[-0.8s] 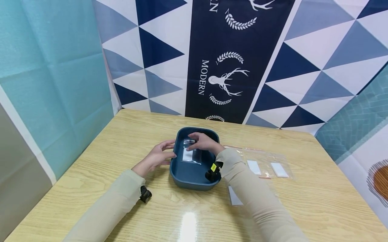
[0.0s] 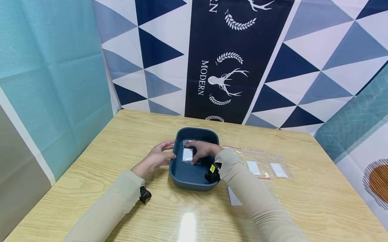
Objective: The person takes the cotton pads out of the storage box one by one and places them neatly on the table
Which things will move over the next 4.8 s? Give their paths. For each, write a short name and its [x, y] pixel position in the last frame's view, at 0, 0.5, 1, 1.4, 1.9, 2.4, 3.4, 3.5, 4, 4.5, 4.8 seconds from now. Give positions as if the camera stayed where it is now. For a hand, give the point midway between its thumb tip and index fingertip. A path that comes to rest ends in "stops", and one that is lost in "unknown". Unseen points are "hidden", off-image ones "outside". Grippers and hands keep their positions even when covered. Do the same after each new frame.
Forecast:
white cotton pad in clear plastic bag: [189, 154] [188, 152] [188, 144] [191, 140] [196, 140] [204, 145] [239, 168] [244, 170] [264, 185] [287, 191] [293, 195]
right hand: [193, 154] [194, 152] [194, 145] [197, 141] [202, 141] [209, 146] [245, 169] [249, 171] [267, 184] [290, 192] [297, 195]

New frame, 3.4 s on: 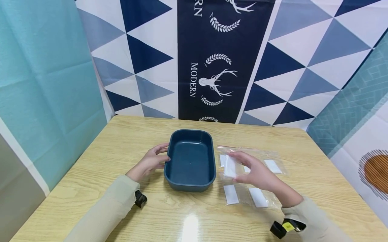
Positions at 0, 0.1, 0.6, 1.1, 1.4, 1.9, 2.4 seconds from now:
white cotton pad in clear plastic bag: [231, 166] [235, 168] [255, 181] [279, 186] [285, 189] [283, 194] [282, 196]
right hand: [236, 166] [241, 169] [259, 180] [282, 187] [289, 189] [288, 194] unknown

